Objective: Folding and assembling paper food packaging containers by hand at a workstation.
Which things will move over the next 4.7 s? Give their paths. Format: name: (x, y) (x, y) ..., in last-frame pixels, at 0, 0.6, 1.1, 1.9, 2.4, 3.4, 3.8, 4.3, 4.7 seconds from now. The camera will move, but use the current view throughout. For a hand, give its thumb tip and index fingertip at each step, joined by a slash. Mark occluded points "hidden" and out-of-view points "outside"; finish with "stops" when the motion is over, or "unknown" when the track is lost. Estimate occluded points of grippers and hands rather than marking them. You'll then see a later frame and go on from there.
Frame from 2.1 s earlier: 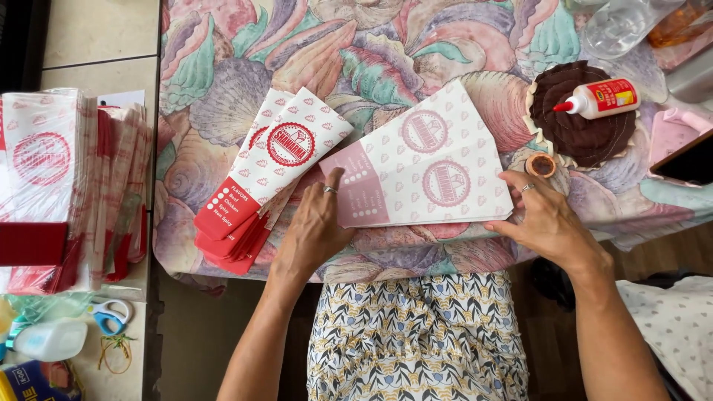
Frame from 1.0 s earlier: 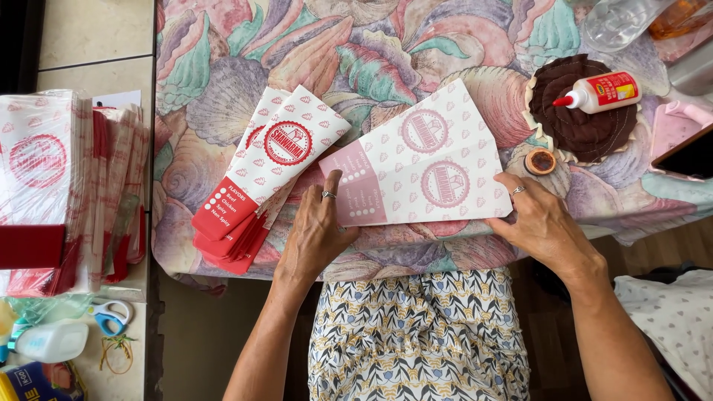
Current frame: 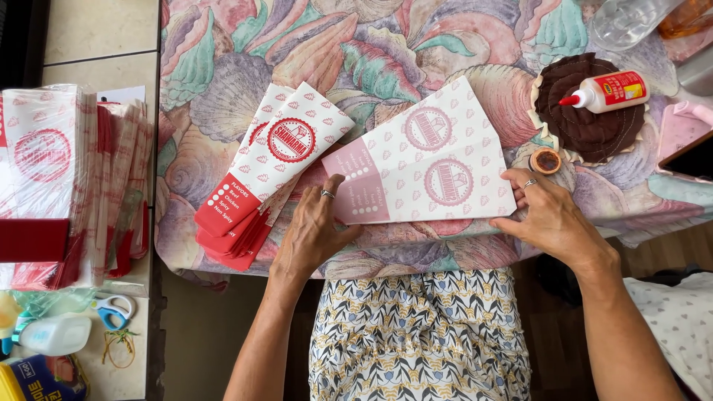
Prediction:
left hand: (357, 227)/(341, 177) (365, 227)/(344, 197) (366, 223)/(345, 202) (366, 222)/(346, 202) (365, 217)/(348, 200) (363, 219)/(344, 196) (351, 224)/(343, 206) (348, 220)/(345, 221) (348, 210)/(343, 214)
right hand: (496, 221)/(502, 177) (489, 222)/(495, 182) (448, 218)/(450, 213) (447, 214)/(451, 212) (446, 209)/(451, 210) (390, 216)/(394, 218) (389, 216)/(393, 219) (387, 218)/(394, 219) (389, 209)/(393, 211)

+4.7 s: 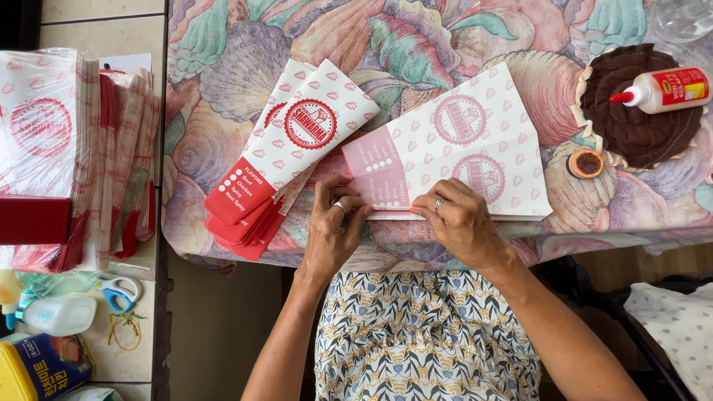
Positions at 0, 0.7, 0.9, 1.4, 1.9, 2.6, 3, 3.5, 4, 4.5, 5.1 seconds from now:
left hand: (369, 205)/(363, 208) (368, 204)/(359, 209) (369, 206)/(352, 200) (383, 234)/(390, 230) (415, 248)/(417, 211) (426, 263)/(430, 210) (422, 270)/(437, 209) (421, 265)/(443, 206) (416, 265)/(443, 209) (414, 263)/(445, 209) (408, 260)/(447, 209)
right hand: (413, 206)/(417, 208) (413, 203)/(417, 205) (417, 205)/(420, 207) (415, 207)/(423, 208) (444, 208)/(450, 210) (453, 212)/(460, 207) (473, 209)/(475, 209) (471, 208)/(477, 209) (489, 207)/(494, 209) (490, 210)/(493, 207) (505, 209)/(507, 207)

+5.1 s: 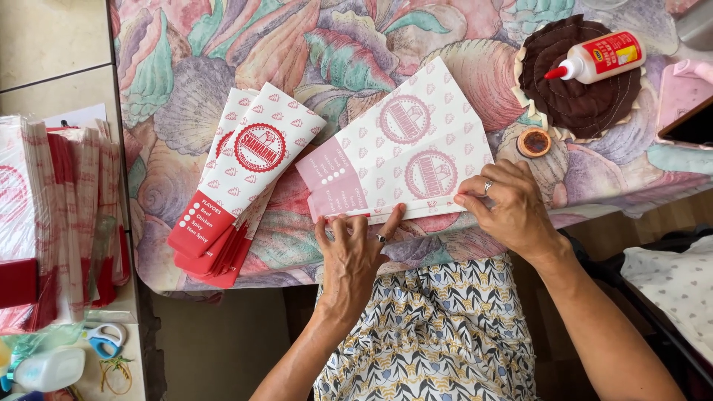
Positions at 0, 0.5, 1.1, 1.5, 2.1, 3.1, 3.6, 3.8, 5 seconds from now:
small round orange cap: (534, 141) (534, 141) (534, 141) (534, 141) (469, 186) (481, 196) (415, 208) (389, 207) hidden
left hand: (379, 259)/(402, 205) (378, 259)/(402, 206) (374, 254)/(402, 205) (382, 254)/(399, 205) (383, 250)/(401, 203) (371, 249)/(400, 207) (382, 242)/(379, 212) (385, 242)/(362, 209) (350, 220)/(338, 212)
right hand: (459, 197)/(460, 194) (469, 196)/(476, 196) (469, 192)/(476, 189) (492, 189)/(492, 179) (455, 187)/(460, 177) (471, 205)/(475, 197) (406, 221)/(402, 204) (384, 223)/(380, 198) (395, 224)/(397, 213)

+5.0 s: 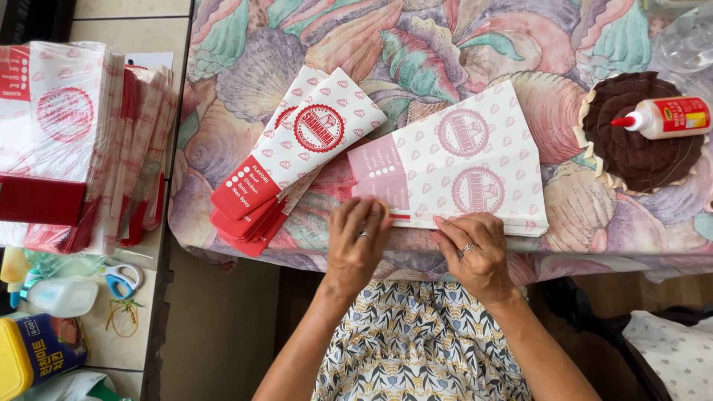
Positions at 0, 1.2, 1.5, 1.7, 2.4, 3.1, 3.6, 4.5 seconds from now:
printed paper wrapper sheet: (453, 165) (449, 167) (449, 168) (450, 168) (449, 161) (462, 152) (464, 156) (471, 182)
left hand: (390, 218)/(382, 208) (341, 200)/(337, 190) (346, 214)/(357, 199) (415, 241)/(428, 235) (419, 242)/(429, 229) (449, 228)/(435, 190) (450, 230)/(434, 191) (401, 199)/(414, 192)
right hand: (433, 232)/(438, 222) (436, 228)/(436, 219) (434, 235)/(435, 219) (437, 227)/(437, 220) (442, 212)/(448, 213) (462, 125)/(463, 124) (462, 103)/(465, 101) (446, 197)/(449, 195)

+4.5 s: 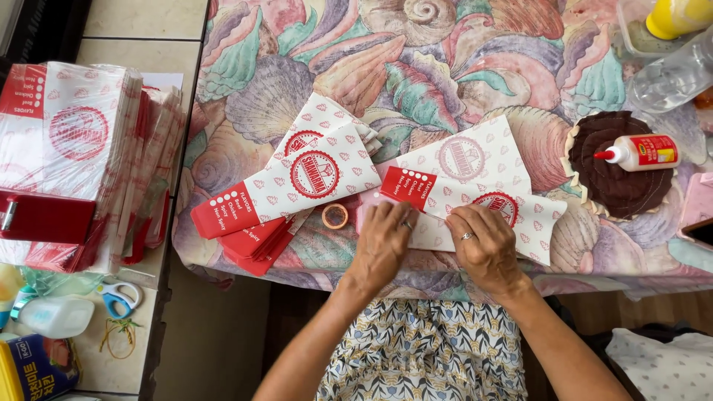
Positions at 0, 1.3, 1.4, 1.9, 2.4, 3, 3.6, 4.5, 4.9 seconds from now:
printed paper wrapper sheet: (470, 207) (472, 206) (465, 210) (456, 210) (455, 210) (456, 211) (456, 213) (456, 208) (462, 212)
folded red and white paper sleeve: (290, 185) (287, 187) (276, 188) (264, 189) stops
left hand: (404, 222)/(416, 215) (386, 218)/(388, 223) (379, 231)/(385, 236) (382, 225)/(381, 231) (388, 223)/(385, 230) (389, 229)/(390, 228) (397, 227)/(411, 219) (443, 291)/(443, 221) (406, 259)/(443, 226)
right hand: (447, 220)/(449, 218) (489, 231)/(491, 229) (482, 238)/(483, 234) (497, 240)/(497, 238) (500, 239)/(498, 240) (511, 237)/(502, 234) (522, 244)/(519, 238) (492, 263)/(500, 240) (334, 235)/(336, 220)

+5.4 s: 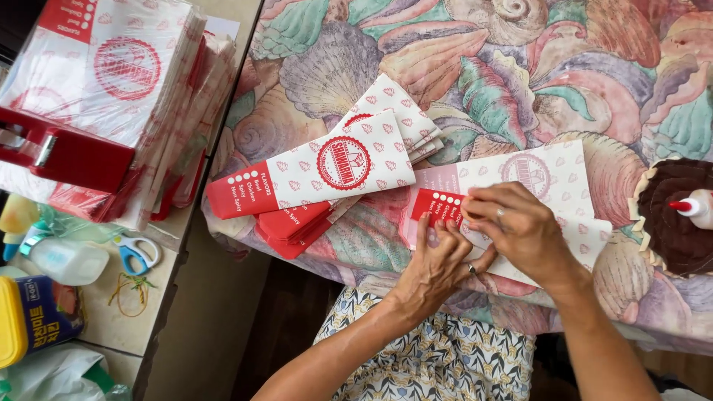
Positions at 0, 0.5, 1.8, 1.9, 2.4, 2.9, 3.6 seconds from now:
printed paper wrapper sheet: (513, 232) (524, 236) (504, 231) stops
small round orange cap: (472, 212) (413, 189) (640, 230) (643, 238) (575, 277) (408, 190) (622, 242)
left hand: (449, 265)/(494, 249) (451, 270)/(489, 254) (457, 283)/(495, 245) (453, 276)/(496, 244) (445, 270)/(498, 250) (447, 283)/(485, 252) (454, 245)/(506, 243)
right hand: (470, 223)/(464, 209) (408, 202)/(408, 189) (622, 241)/(634, 221) (621, 251)/(641, 226) (564, 292)/(569, 277) (397, 205)/(397, 192) (607, 247)/(622, 236)

